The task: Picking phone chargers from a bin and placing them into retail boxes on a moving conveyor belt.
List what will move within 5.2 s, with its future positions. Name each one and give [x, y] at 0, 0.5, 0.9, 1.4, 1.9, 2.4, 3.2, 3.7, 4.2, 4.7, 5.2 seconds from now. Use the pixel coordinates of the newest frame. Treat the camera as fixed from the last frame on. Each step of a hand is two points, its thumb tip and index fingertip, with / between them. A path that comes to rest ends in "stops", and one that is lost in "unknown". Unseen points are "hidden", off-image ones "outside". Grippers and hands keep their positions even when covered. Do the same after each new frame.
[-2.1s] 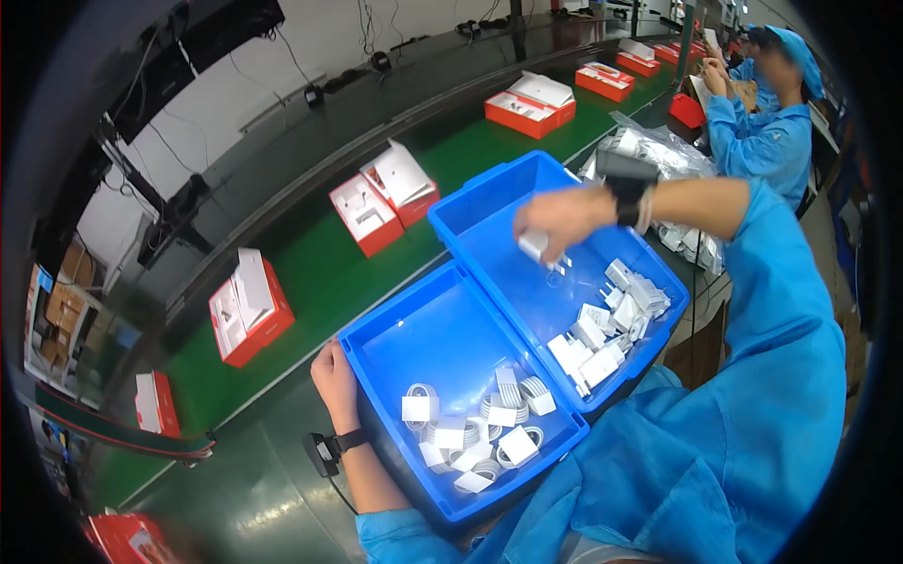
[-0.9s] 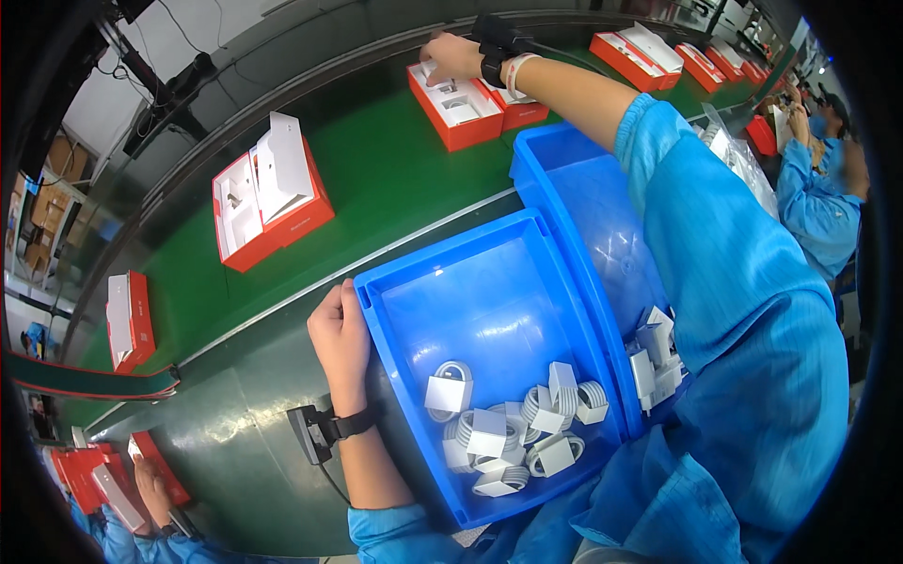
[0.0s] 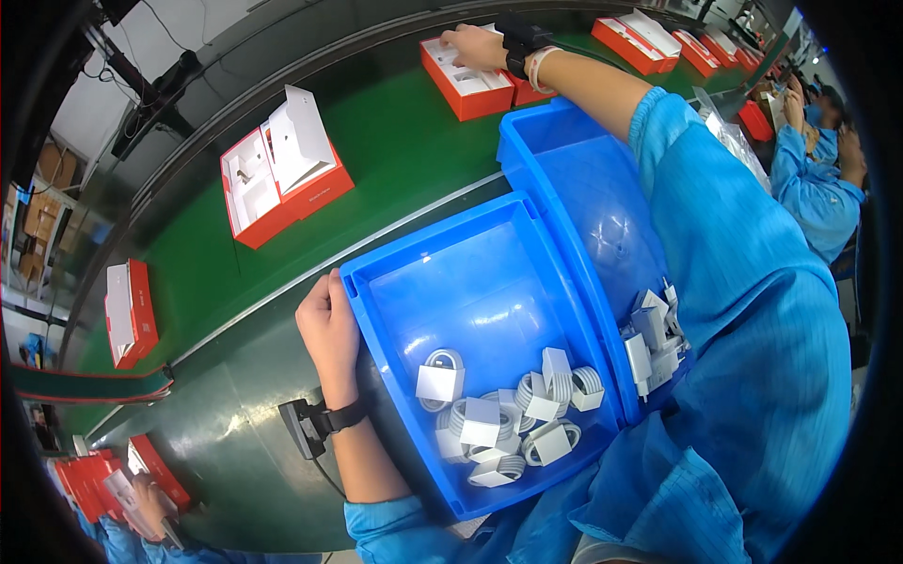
white phone charger: [446, 51] [468, 47] hidden hidden hidden hidden hidden hidden hidden hidden hidden
white phone charger: hidden hidden hidden hidden [580, 261] [315, 71] [343, 113] [407, 77] stops
coiled white cable with paper band: [439, 382] [439, 382] [439, 382] [439, 382] [439, 382] [439, 382] [439, 382] [433, 387] [418, 318] [426, 107] [445, 99]
right hand: [452, 64]/[445, 49] [471, 60]/[460, 48] [492, 49]/[476, 42] [678, 285]/[638, 255] [626, 294]/[603, 263] [331, 86]/[319, 48] [347, 130]/[339, 113] [434, 357]/[412, 375] [456, 305]/[405, 291] [437, 120]/[425, 96] [455, 110]/[440, 101]

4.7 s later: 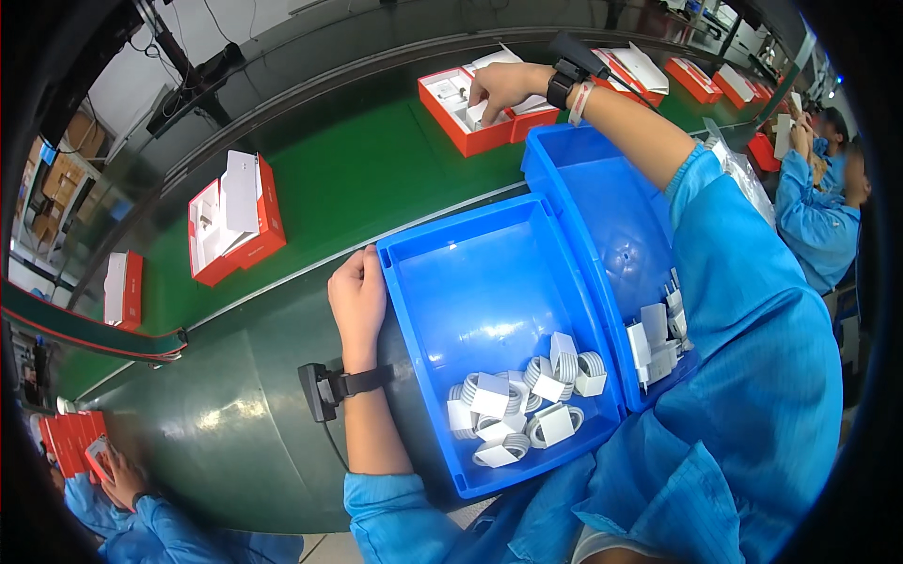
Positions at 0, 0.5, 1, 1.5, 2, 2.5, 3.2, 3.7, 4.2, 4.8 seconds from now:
white phone charger: hidden hidden [660, 298] [614, 271] [567, 246] [594, 237] [298, 114] [315, 147] [369, 117] [369, 117]
coiled white cable with paper band: [478, 113] [496, 107] [551, 114] [551, 114] [551, 114] hidden hidden hidden hidden hidden
coiled white cable with paper band: [564, 357] [564, 357] [564, 357] [564, 357] [564, 357] [564, 357] [564, 357] [564, 357] [564, 357] [376, 194]
left hand: [369, 247]/[377, 268] [365, 251]/[373, 277] [357, 248]/[376, 263] [353, 254]/[371, 270] [350, 259]/[358, 284] [364, 253]/[371, 271] [371, 248]/[380, 263] [373, 251]/[386, 268] [361, 241]/[370, 266] [360, 247]/[373, 268]
right hand: [486, 126]/[477, 104] [503, 119]/[490, 109] [689, 302]/[665, 282] [663, 279]/[658, 272] [598, 239]/[580, 219] [618, 252]/[601, 215] [291, 126]/[274, 100] [316, 160]/[305, 145] [532, 336]/[513, 316] [414, 194]/[369, 175]

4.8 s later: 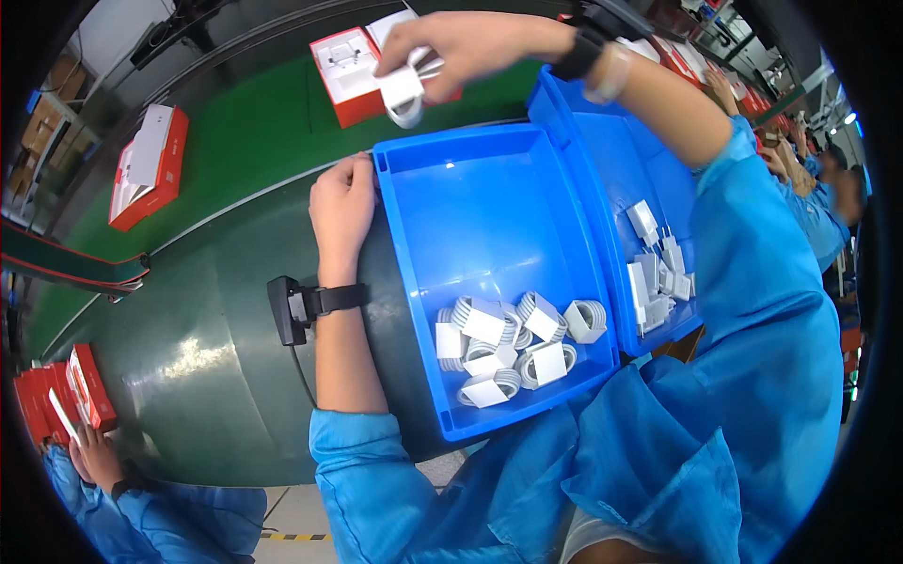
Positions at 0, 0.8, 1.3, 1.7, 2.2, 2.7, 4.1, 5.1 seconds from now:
white phone charger: hidden hidden [642, 221] [593, 186] [590, 155] [580, 169] hidden [262, 62]
coiled white cable with paper band: [404, 89] [402, 69] [501, 58] [501, 58] [501, 58] [501, 58] hidden hidden
left hand: [367, 150]/[373, 178] [364, 153]/[372, 183] [346, 151]/[353, 182] [342, 160]/[348, 191] [341, 162]/[355, 177] [340, 161]/[351, 185] [358, 153]/[365, 178] [366, 148]/[377, 174]
right hand: [440, 100]/[394, 76] [421, 65]/[409, 70] [639, 228]/[631, 193] [602, 196]/[575, 176] [591, 170]/[602, 152] [575, 189]/[574, 159] unknown

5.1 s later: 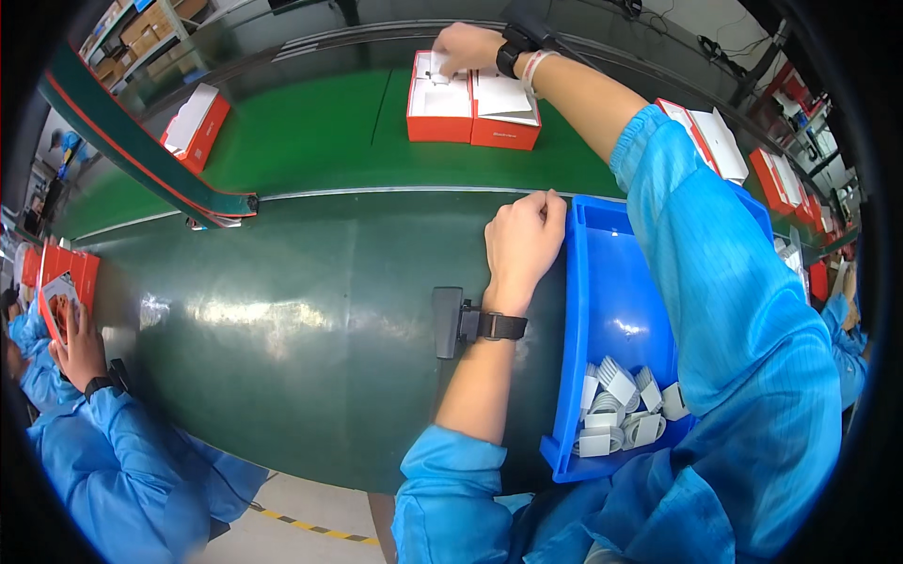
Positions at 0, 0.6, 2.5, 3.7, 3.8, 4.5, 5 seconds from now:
white phone charger: [440, 63] [504, 79] hidden hidden hidden hidden hidden
coiled white cable with paper band: [617, 381] [617, 381] [523, 99] hidden hidden hidden hidden
left hand: [549, 195]/[544, 220] [548, 184]/[529, 208] [546, 193]/[537, 216] [306, 498]/[344, 478] [327, 540]/[346, 530] [468, 471]/[456, 484] [457, 465]/[450, 492]
right hand: [440, 73]/[444, 60] [642, 373]/[604, 356] [523, 108]/[522, 84] [587, 150]/[576, 125] [581, 299]/[562, 272] [489, 481]/[404, 464] [463, 451]/[379, 456]

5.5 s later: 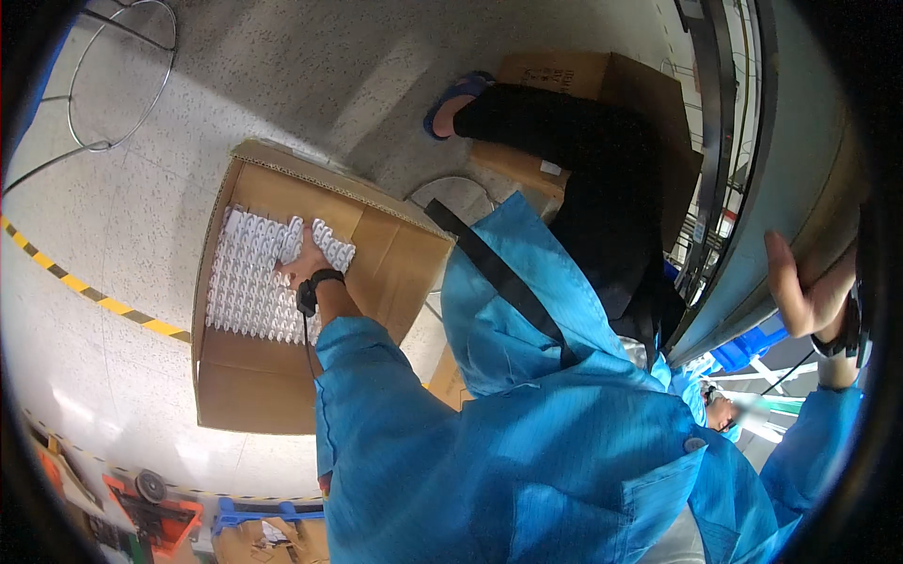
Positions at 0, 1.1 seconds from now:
bunch of coiled white cables: [317, 244] [321, 225]
left hand: [320, 221]/[284, 262] [330, 209]/[298, 237]

